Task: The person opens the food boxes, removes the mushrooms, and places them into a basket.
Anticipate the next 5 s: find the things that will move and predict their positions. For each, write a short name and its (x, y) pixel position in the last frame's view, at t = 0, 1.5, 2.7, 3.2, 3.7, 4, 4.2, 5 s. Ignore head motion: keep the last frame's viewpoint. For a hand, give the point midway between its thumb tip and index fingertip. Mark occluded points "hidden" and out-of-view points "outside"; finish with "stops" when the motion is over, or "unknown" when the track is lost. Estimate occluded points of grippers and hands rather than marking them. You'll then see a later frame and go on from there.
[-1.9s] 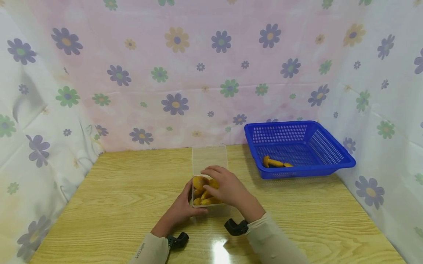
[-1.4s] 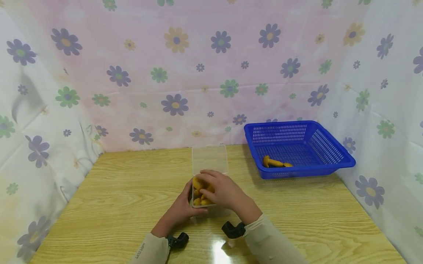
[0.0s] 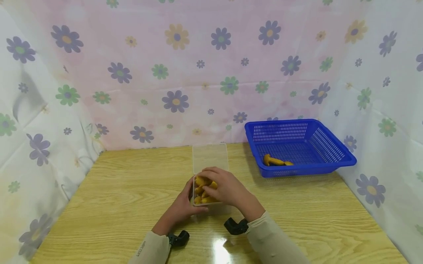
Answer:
yellow mushroom with a thick stem: (202, 181) (220, 166) (240, 156) (246, 154) (254, 152) (257, 151) (260, 151) (275, 157)
right hand: (196, 182) (216, 165) (239, 153) (246, 150) (253, 148) (258, 146) (262, 145) (276, 147)

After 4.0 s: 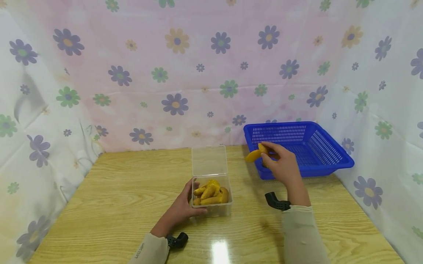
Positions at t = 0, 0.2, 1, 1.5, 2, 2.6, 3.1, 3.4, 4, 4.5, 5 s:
yellow mushroom with a thick stem: (256, 153) (259, 153) (274, 159) (285, 155) (292, 156) (298, 158) (300, 155) (298, 155) (294, 162) (298, 165) (298, 165)
right hand: (257, 148) (261, 147) (275, 149) (289, 147) (298, 148) (304, 151) (308, 151) (306, 150) (298, 154) (294, 155) (282, 150)

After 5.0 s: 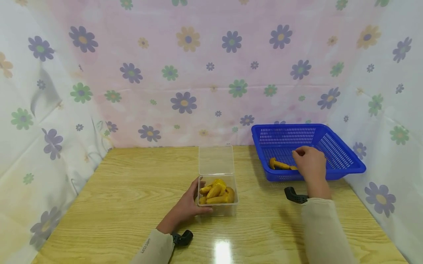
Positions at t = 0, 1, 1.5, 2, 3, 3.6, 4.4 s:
right hand: (290, 152) (268, 153) (258, 156) (243, 161) (220, 176) (212, 185) (207, 192)

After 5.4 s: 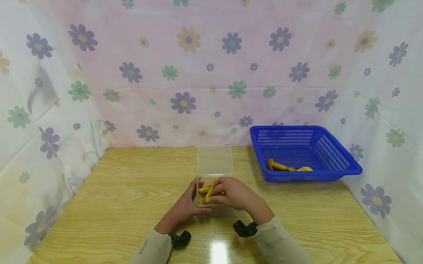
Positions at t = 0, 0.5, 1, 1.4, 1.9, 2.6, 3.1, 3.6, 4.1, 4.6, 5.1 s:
yellow mushroom with a curved stem and wide cap: (211, 199) (216, 196) (223, 193) (225, 190) (230, 183) (246, 172) (252, 168) (262, 163) (271, 159) (280, 156) (286, 156)
right hand: (205, 201) (208, 192) (213, 185) (216, 178) (223, 171) (243, 160) (250, 156) (262, 150) (274, 147) (285, 144) (293, 146)

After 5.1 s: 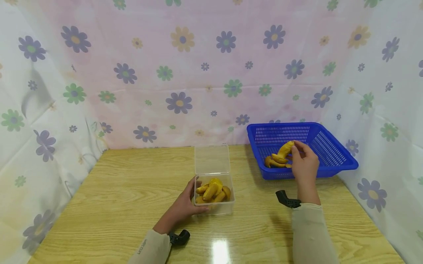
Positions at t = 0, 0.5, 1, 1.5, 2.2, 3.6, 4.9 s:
yellow mushroom with a curved stem and wide cap: (282, 153) (288, 155) (288, 154) (293, 156) (274, 155) stops
right hand: (289, 143) (294, 146) (293, 144) (294, 144) (289, 145) (225, 168) (205, 193)

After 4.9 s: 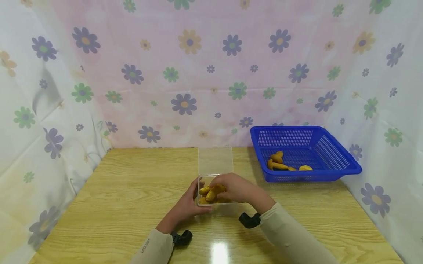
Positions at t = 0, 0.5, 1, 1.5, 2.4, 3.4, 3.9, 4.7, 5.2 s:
yellow mushroom with a small bright cap: (214, 192) (213, 194) (213, 196) (212, 194) (217, 182) (242, 162) (253, 155) (266, 151) (272, 150)
right hand: (209, 193) (208, 196) (207, 195) (208, 191) (215, 180) (237, 160) (248, 153) (262, 149) (269, 149)

